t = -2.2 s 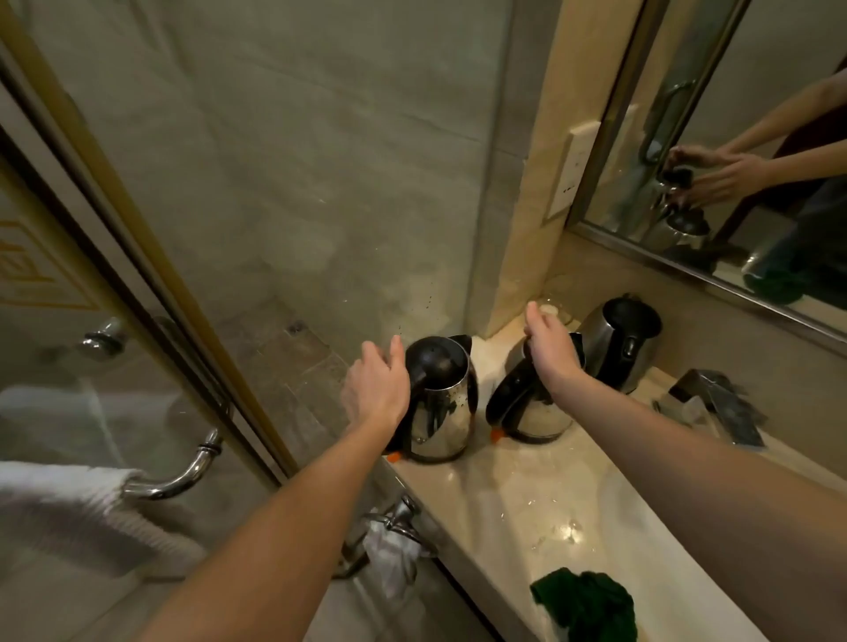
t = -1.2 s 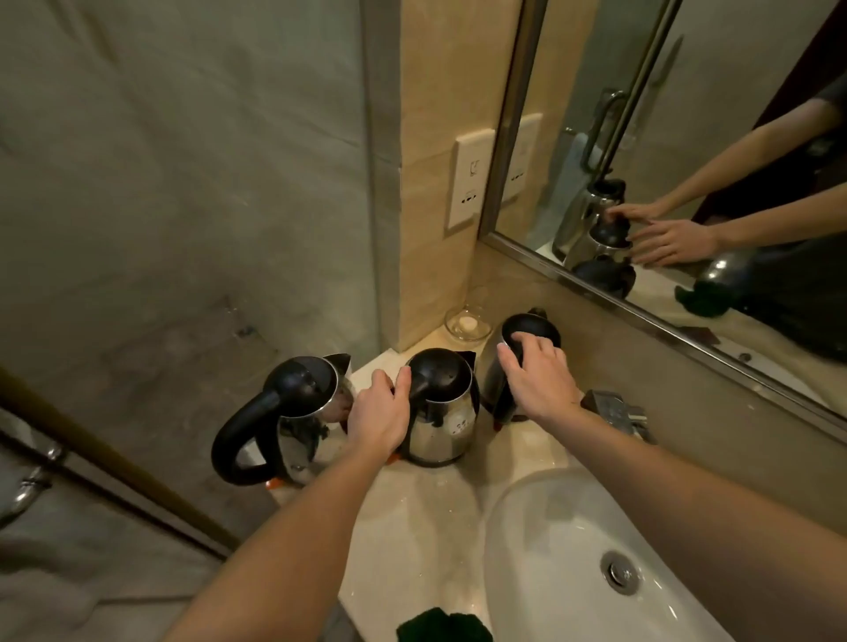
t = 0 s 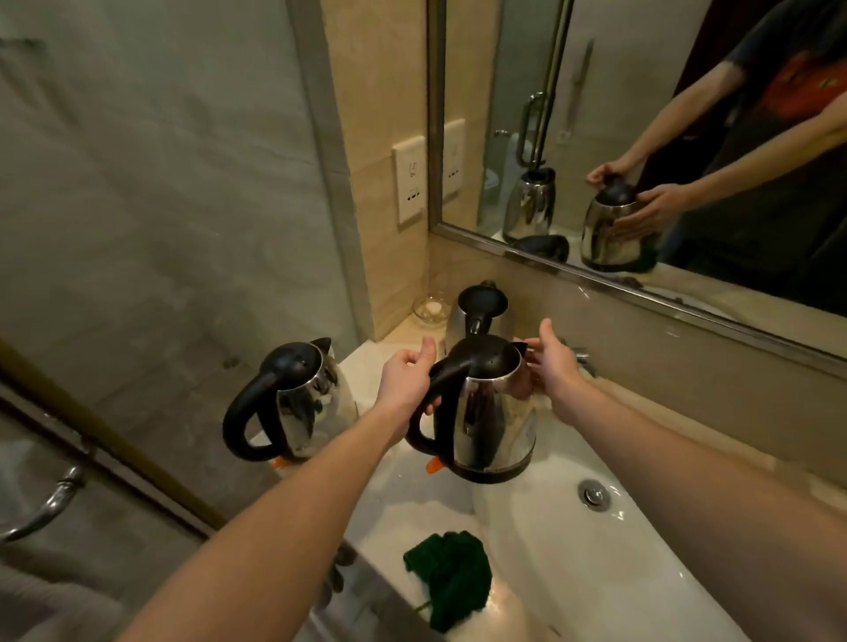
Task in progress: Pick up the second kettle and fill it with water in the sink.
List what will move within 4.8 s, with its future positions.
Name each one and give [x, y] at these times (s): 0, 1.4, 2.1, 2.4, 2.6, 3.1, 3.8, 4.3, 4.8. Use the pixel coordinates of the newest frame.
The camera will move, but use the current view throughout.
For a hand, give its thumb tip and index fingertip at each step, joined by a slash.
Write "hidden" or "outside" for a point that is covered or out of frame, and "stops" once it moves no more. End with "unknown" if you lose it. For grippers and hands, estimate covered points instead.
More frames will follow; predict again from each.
shiny steel kettle with black handle: [484, 410] [597, 471] [575, 477] [567, 467] [567, 466] [572, 466] [568, 470] [562, 470] [559, 471]
left hand: [429, 336]/[434, 364] [540, 390]/[558, 442] [512, 396]/[533, 444] [501, 393]/[529, 434] [501, 390]/[524, 430] [504, 392]/[538, 435] [502, 396]/[533, 436] [499, 399]/[521, 437] [498, 402]/[526, 439]
right hand: [543, 318]/[514, 343] [683, 377]/[662, 391] [613, 372]/[588, 392] [602, 365]/[584, 375] [603, 365]/[582, 372] [608, 364]/[587, 368] [601, 370]/[584, 380] [604, 372]/[584, 386] [597, 385]/[583, 392]

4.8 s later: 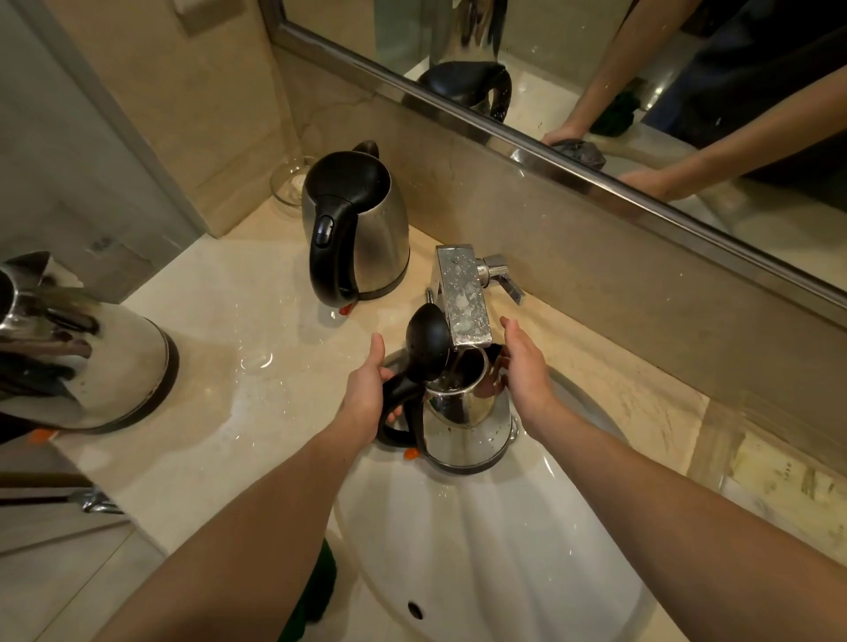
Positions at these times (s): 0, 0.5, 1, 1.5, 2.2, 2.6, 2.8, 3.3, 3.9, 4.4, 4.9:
left hand: [376, 336]/[406, 392] [368, 330]/[389, 367] stops
right hand: [512, 316]/[497, 319] [513, 323]/[499, 326] [548, 323]/[547, 312] [529, 340]/[532, 315] [517, 332]/[516, 309] stops

